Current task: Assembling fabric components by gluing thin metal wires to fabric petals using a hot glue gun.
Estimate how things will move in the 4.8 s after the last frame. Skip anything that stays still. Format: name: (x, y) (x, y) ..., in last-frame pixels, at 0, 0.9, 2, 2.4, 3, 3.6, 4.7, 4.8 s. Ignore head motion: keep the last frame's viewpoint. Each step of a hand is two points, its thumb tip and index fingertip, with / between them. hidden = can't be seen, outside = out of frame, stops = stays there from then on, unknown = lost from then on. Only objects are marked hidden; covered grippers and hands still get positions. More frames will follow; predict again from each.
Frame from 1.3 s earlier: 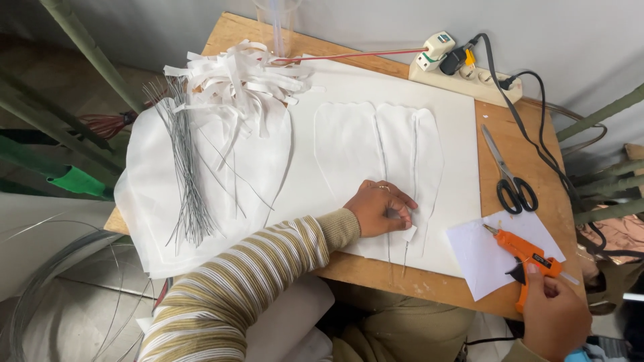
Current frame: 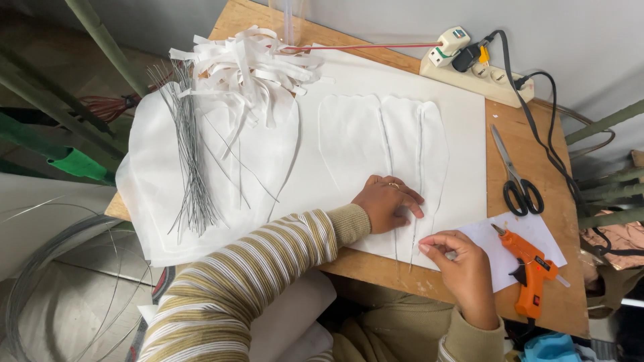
left hand: (407, 221)/(420, 218) (407, 221)/(419, 219) (405, 221)/(414, 222) (407, 221)/(412, 226) (410, 235)/(410, 227) (408, 262)/(411, 223) (399, 237)/(410, 221) (405, 239)/(417, 225)
right hand: (422, 246)/(420, 244) (429, 239)/(425, 231) (443, 264)/(414, 235) (441, 271)/(409, 239) (445, 279)/(417, 247) (441, 270)/(411, 235) (447, 266)/(434, 228) (453, 263)/(450, 236)

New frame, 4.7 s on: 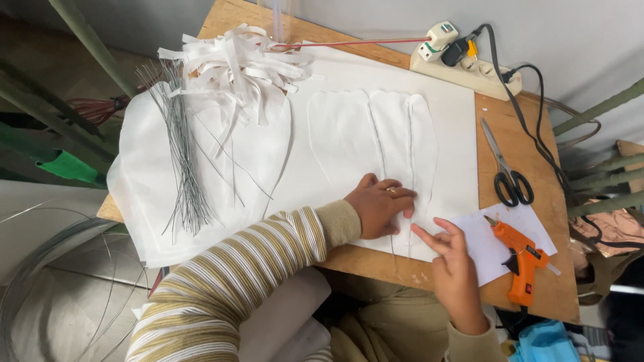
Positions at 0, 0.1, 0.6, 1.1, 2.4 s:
white fabric petal with glued wires: (376, 152) (387, 154) (394, 158) (392, 158) (388, 157)
left hand: (395, 232)/(404, 216) (400, 234)/(412, 220) (400, 246)/(405, 229) (408, 247)/(405, 232) (406, 241)/(418, 212)
right hand: (442, 260)/(428, 222) (448, 256)/(444, 230) (449, 254)/(456, 249) (441, 255)/(417, 232) (430, 248)/(432, 249)

